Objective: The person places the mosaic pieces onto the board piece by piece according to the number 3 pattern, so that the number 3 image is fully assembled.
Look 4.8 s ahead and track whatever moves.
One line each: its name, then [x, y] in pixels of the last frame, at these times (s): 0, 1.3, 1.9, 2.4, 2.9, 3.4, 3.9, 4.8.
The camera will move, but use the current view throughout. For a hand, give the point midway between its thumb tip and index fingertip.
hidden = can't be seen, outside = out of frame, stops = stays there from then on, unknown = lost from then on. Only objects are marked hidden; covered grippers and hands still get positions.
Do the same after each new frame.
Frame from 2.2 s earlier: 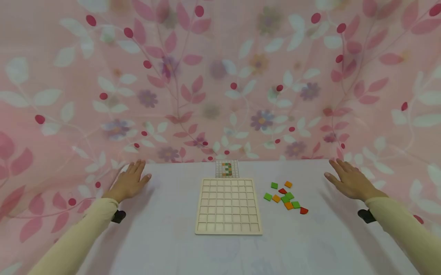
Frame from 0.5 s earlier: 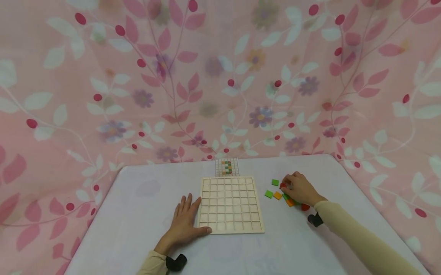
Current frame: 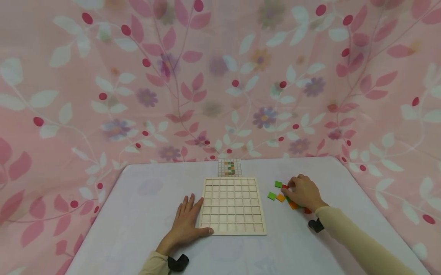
red quarter-circle mosaic tile: [285, 187] [284, 186] [284, 184] [284, 184] [280, 181] [269, 180] [255, 181] [241, 184]
right hand: [285, 192] [285, 189] [287, 189] [285, 188] [280, 185] [269, 183] [254, 184] [240, 188]

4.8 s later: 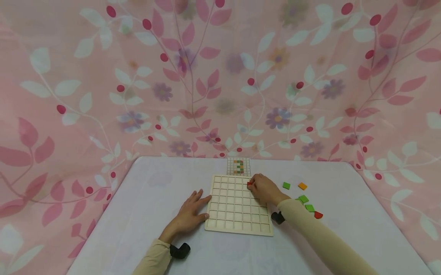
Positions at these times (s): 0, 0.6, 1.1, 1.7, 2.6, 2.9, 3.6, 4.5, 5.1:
right hand: [249, 187] [245, 188] [245, 189] [245, 189] [245, 190] [245, 190] [254, 182] [286, 187] [288, 188]

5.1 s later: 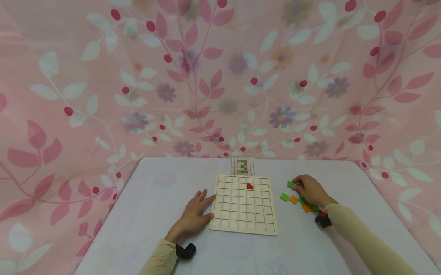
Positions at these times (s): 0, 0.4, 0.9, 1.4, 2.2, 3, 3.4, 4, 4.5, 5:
green square mosaic tile: [291, 185] [291, 185] [285, 182] [270, 181] [247, 181] [242, 185] stops
right hand: [292, 187] [293, 186] [287, 183] [271, 182] [248, 182] [243, 187] stops

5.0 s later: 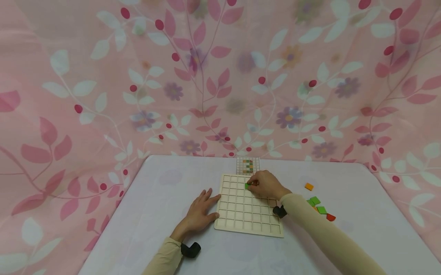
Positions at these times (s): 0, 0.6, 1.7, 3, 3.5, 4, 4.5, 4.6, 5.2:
orange square mosaic tile: [309, 186] [309, 186] hidden [310, 186] [310, 186] [306, 185] [294, 183] [291, 183] [279, 183]
right hand: [246, 188] [247, 188] [287, 179] [311, 190] [313, 190] [309, 189] [297, 187] [294, 187] [281, 186]

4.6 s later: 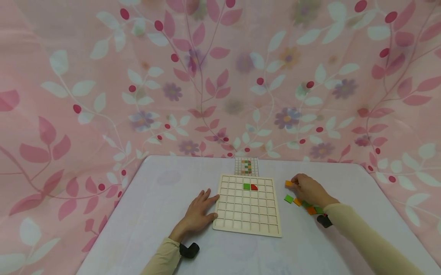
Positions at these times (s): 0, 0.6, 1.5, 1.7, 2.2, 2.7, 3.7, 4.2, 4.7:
orange square mosaic tile: [289, 183] [277, 183] [256, 182] [250, 181] [240, 181] [238, 184] stops
right hand: [292, 187] [279, 186] [258, 184] [252, 184] [241, 183] [239, 186] stops

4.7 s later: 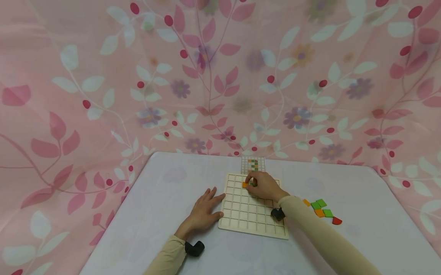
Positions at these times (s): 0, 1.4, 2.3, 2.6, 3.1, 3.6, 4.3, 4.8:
green square mosaic tile: hidden [296, 201] [296, 200] [297, 200] [298, 200] [293, 196] [279, 191] [271, 194]
right hand: [245, 187] [283, 183] [298, 204] [298, 204] [299, 203] [296, 197] [281, 194] [272, 195]

